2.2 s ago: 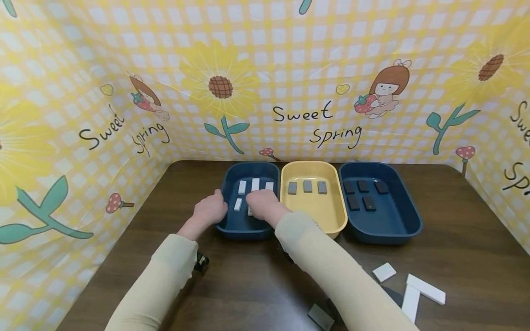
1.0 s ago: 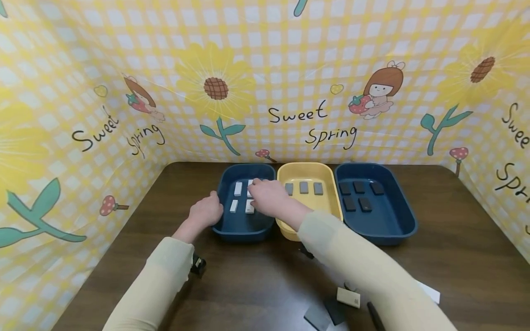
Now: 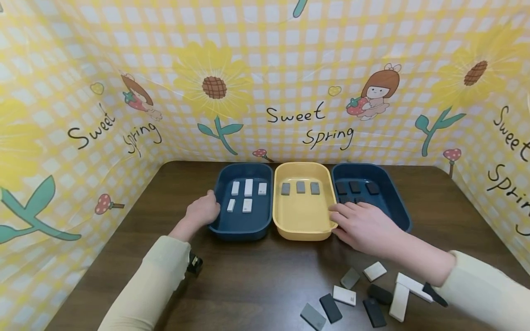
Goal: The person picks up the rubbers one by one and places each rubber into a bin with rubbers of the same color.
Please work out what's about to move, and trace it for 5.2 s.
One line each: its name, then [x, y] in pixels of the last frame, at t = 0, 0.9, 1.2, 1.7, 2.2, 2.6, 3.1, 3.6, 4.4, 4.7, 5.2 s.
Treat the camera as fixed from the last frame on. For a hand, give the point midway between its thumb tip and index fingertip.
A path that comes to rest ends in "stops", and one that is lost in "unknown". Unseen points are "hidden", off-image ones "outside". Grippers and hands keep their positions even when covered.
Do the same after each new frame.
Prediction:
white rubber: [374, 270] [374, 270] [372, 271] [370, 271] [370, 269] [360, 267] [322, 236] [283, 211] [253, 195] [251, 199] hidden
right hand: [320, 225] [362, 266] [359, 271] [356, 271] [355, 269] [345, 268] [311, 238] [271, 213] [242, 195] [241, 196] [247, 202]

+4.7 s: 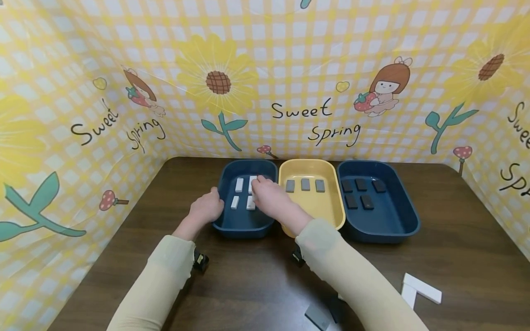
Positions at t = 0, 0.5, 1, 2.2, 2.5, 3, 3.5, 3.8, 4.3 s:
white rubber: [255, 197] hidden hidden hidden hidden [266, 203] stops
right hand: [245, 194] [251, 199] [252, 200] [251, 201] [247, 201] [278, 216] [320, 251] [331, 276] [335, 297]

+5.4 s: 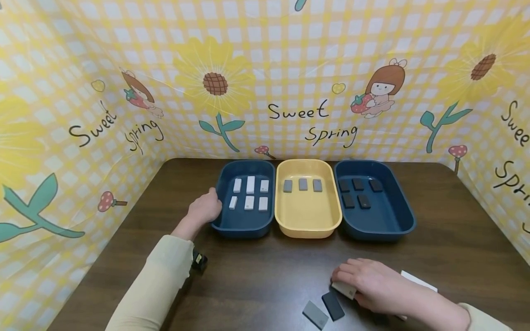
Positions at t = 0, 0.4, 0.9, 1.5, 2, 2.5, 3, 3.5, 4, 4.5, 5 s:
white rubber with small mark: [344, 289] [335, 272] [307, 248] [247, 216] [234, 217] [231, 222] stops
right hand: [331, 287] [325, 271] [295, 249] [239, 219] [226, 219] [223, 222] [222, 222] [222, 223] [228, 218] [257, 222] [288, 277]

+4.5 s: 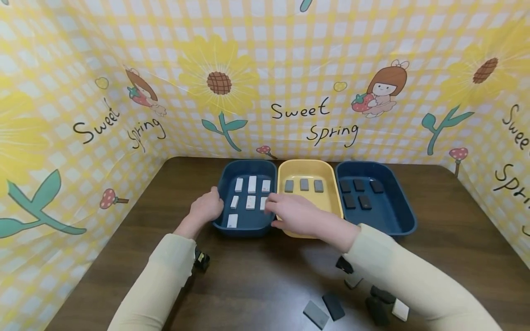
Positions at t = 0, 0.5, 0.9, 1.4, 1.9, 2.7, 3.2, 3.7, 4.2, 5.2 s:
gray rectangular rubber: [316, 314] [316, 314] [316, 314] [315, 315] [315, 317] [314, 314] [309, 268] [312, 224] [299, 200] [288, 202]
left hand: [209, 193] [209, 193] [209, 193] [209, 193] [208, 193] [209, 193] [211, 193] [212, 185] [256, 197] unknown
right hand: [259, 221] [289, 276] [298, 308] [303, 313] [303, 313] [302, 310] [297, 267] [301, 226] [291, 204] [282, 208]

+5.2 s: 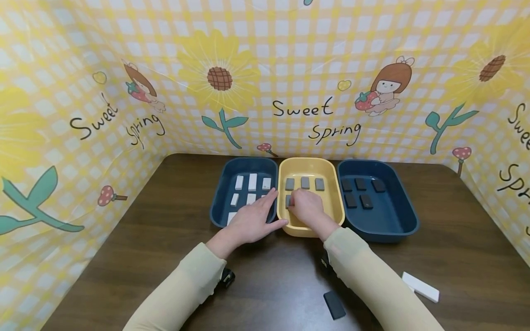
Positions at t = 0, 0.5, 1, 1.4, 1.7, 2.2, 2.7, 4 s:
black rubber: [335, 305] [335, 305] [335, 305] [335, 305] [335, 305] [333, 309] [335, 309] [370, 246]
right hand: [282, 207] [282, 203] [303, 201] [307, 255] [309, 298] [316, 309] [319, 308] [354, 245]

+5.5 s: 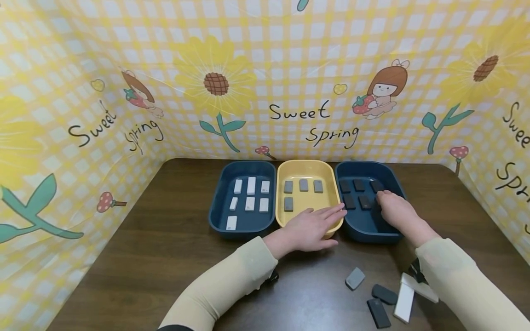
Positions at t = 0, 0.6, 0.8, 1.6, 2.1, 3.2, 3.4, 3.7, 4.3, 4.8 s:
gray rounded rubber: [354, 279] [354, 279] [354, 279] [354, 279] [351, 280] [352, 279] [350, 277] [345, 267] [322, 223] [311, 201]
left hand: [333, 226] [332, 226] [330, 226] [276, 207] [276, 208] unknown
right hand: [369, 206] [370, 207] [365, 212] [336, 261] [339, 277] [340, 278] [338, 277] [331, 268] [309, 226] [297, 203]

